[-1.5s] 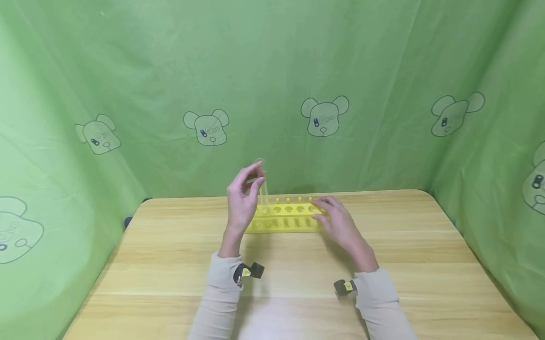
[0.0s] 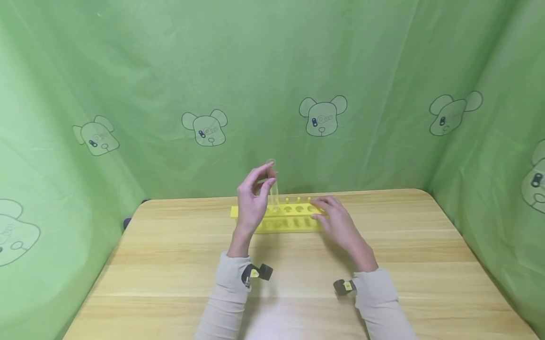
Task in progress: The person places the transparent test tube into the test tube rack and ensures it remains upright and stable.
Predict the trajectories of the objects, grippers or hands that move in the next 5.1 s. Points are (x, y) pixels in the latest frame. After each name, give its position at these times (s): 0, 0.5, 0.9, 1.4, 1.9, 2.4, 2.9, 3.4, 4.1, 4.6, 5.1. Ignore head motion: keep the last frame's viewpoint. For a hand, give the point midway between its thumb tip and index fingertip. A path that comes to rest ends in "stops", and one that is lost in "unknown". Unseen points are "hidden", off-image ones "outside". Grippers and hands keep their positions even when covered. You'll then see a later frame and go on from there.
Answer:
left hand: (287, 172) (288, 172) (289, 174) (289, 176) (289, 177) (289, 178) (289, 179) stops

